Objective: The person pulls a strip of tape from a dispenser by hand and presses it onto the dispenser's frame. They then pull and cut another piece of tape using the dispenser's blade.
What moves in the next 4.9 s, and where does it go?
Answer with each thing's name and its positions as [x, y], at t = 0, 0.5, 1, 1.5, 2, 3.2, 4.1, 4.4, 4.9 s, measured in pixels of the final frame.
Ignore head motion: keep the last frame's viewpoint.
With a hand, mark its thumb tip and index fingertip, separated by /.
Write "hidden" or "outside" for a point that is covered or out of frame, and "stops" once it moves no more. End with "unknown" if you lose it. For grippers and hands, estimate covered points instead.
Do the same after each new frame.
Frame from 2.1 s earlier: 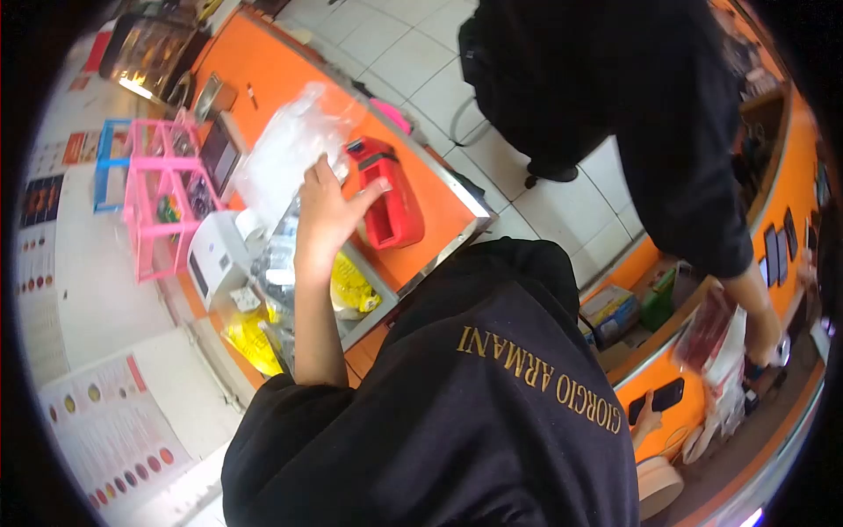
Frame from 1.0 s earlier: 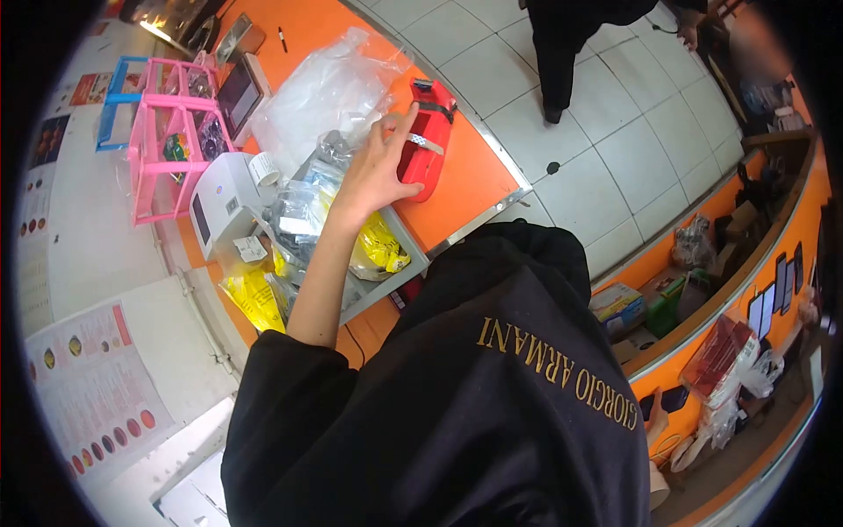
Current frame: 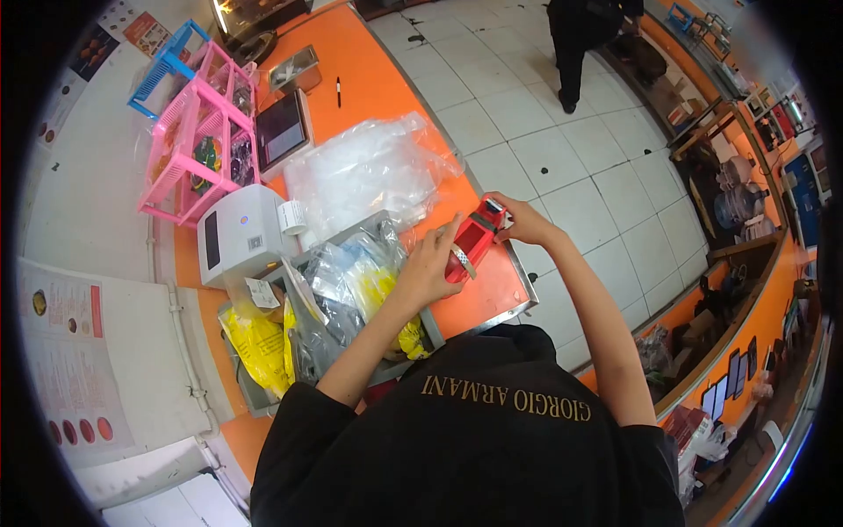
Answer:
red tape dispenser: [474, 240] [487, 283] [472, 293] [489, 290] stops
roll of clear tape: hidden [476, 262] [474, 237] [476, 223] [473, 235] [470, 243] [462, 241] stops
left hand: [459, 282]/[453, 210] [463, 267]/[479, 232] [459, 231]/[465, 211] [466, 223]/[473, 211] [455, 228]/[464, 219] [443, 252]/[453, 240] [484, 258]/[480, 252] [488, 262]/[478, 257] [478, 265]/[476, 250]
right hand: [499, 237]/[482, 195] [524, 293]/[532, 257] [503, 268]/[496, 243] [490, 216]/[488, 194] [494, 236]/[496, 220] [504, 228]/[501, 227] [499, 248]/[504, 245] [505, 242]/[507, 236] [482, 272]/[484, 268]

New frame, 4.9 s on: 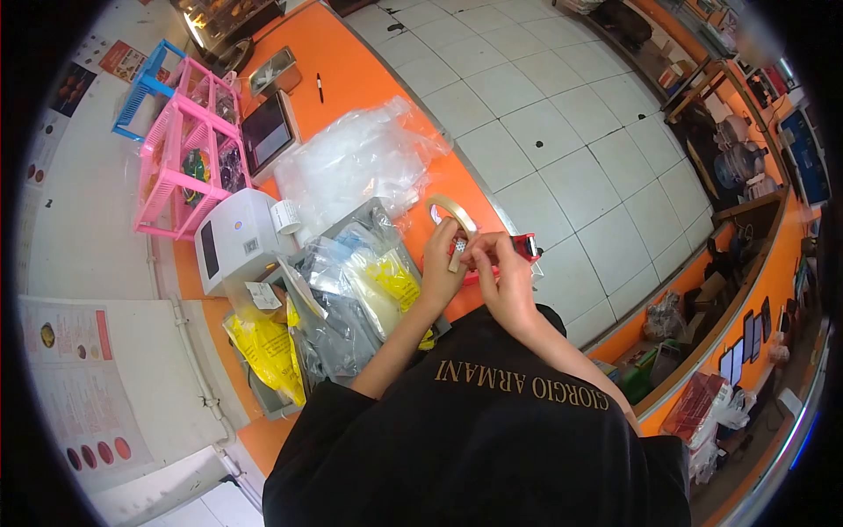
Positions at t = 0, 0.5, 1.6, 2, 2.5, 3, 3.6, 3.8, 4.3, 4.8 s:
roll of clear tape: [452, 220] [452, 221] [456, 227] [459, 227] [469, 226] [475, 234] [477, 233] [473, 234] [469, 235] [464, 238]
left hand: [473, 242]/[470, 227] [482, 240]/[472, 232] [479, 250]/[477, 238] [489, 252]/[486, 237] [493, 259]/[484, 250] [491, 256]/[482, 251] [493, 264]/[489, 258] [484, 269]/[483, 262] [467, 271]/[469, 264] [486, 259]/[476, 246]
right hand: [477, 248]/[478, 244] [489, 230]/[480, 216] [480, 246]/[480, 238] [465, 262]/[467, 255] [494, 214]/[493, 217] [465, 192]/[469, 195] [438, 178]/[437, 180] [453, 158]/[445, 157] [490, 228]/[478, 201] [483, 226]/[485, 221]

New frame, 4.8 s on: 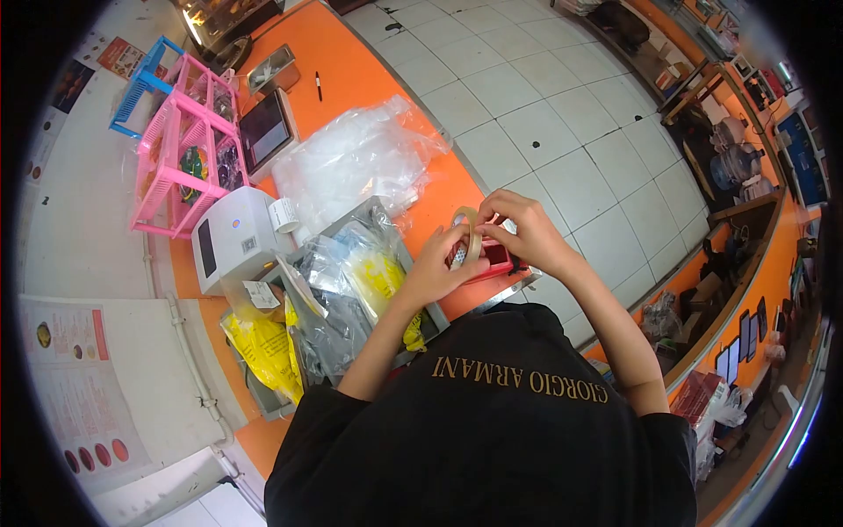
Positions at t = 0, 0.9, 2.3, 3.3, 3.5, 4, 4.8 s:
roll of clear tape: [465, 237] [464, 236] [491, 246] [504, 240] stops
left hand: [487, 258]/[477, 245] [466, 252]/[472, 253] [499, 234]/[496, 196] [517, 246]/[518, 234] [516, 248]/[516, 235] [520, 243]/[518, 236] [524, 243]/[524, 238]
right hand: [485, 225]/[486, 220] [485, 181]/[486, 183] [546, 221]/[540, 215] [528, 245]/[534, 234] [525, 248]/[531, 237] [530, 238]/[528, 239] [550, 241]/[544, 238]

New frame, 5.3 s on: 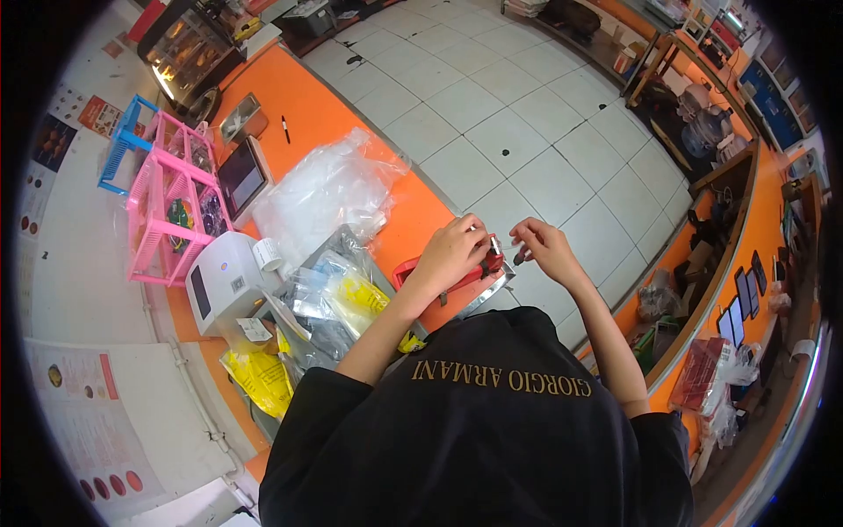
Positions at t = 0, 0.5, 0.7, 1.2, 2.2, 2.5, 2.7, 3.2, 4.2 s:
left hand: [485, 244]/[482, 240] [485, 242]/[478, 240] [489, 246]/[481, 242] [493, 239]/[485, 237] [456, 255]/[448, 250] [456, 257]/[445, 252] [466, 257]/[451, 250] [475, 245]/[473, 237] [488, 247]/[480, 245]
right hand: [516, 233]/[513, 233] [513, 241]/[510, 239] [515, 235]/[513, 242] [495, 242]/[498, 232] [494, 238]/[500, 240] [509, 230]/[513, 235] [517, 227]/[523, 232] [508, 237]/[505, 238] [506, 239]/[505, 237]

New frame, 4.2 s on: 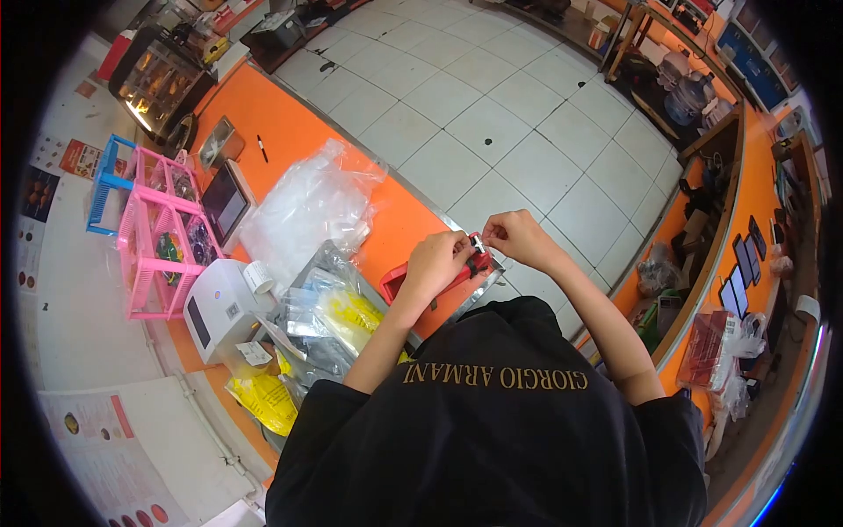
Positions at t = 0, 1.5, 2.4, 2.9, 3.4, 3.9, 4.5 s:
roll of clear tape: hidden hidden [446, 261] [452, 255] [462, 249] [454, 253] hidden
left hand: [472, 247]/[464, 246] [471, 249]/[464, 245] [439, 268]/[435, 257] [456, 254]/[453, 244] [465, 245]/[456, 240] [463, 250]/[449, 251] [461, 250]/[459, 236]
right hand: [490, 237]/[489, 234] [516, 245]/[512, 241] [464, 256]/[472, 254] [485, 236]/[490, 236] [517, 222]/[521, 228] [508, 226]/[513, 231] [510, 232]/[514, 235]

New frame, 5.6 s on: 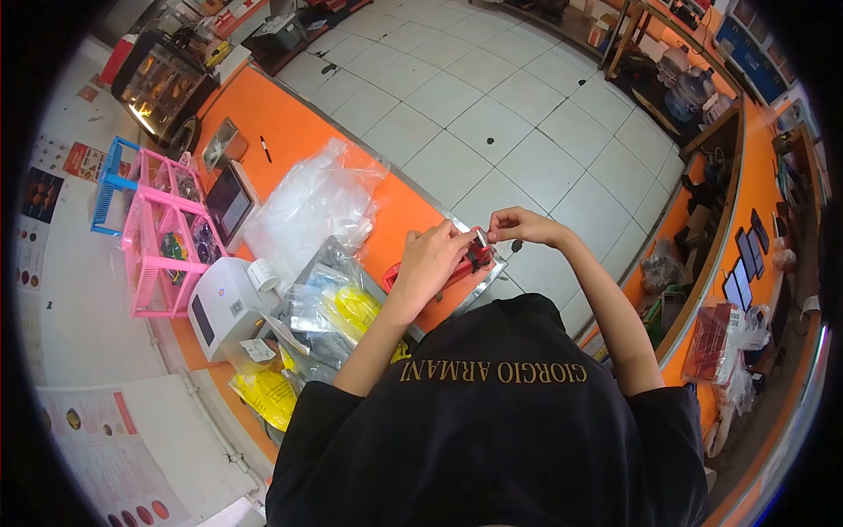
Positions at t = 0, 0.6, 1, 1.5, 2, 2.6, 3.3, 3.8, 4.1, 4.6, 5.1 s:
short strip of clear tape: [485, 238] [485, 238] [483, 239] [482, 238] [484, 238] [500, 246] [514, 257] [484, 291] [478, 299] [476, 303] [440, 302]
left hand: [464, 246]/[472, 232] [466, 248]/[474, 232] [459, 253]/[476, 239] [456, 254]/[474, 240] [474, 258]/[473, 237] [480, 259]/[474, 238] [420, 292]/[406, 290] [440, 291]/[420, 290] [438, 292]/[423, 293] [440, 295]/[432, 295] [428, 299]/[429, 292]
right hand: [490, 234]/[492, 237] [490, 234]/[491, 235] [489, 235]/[491, 235] [488, 231]/[492, 229] [491, 230]/[493, 228] [506, 232]/[509, 230] [520, 252]/[520, 251] [490, 290]/[490, 288] [483, 297]/[484, 293] [480, 302]/[478, 297] [444, 299]/[440, 294]

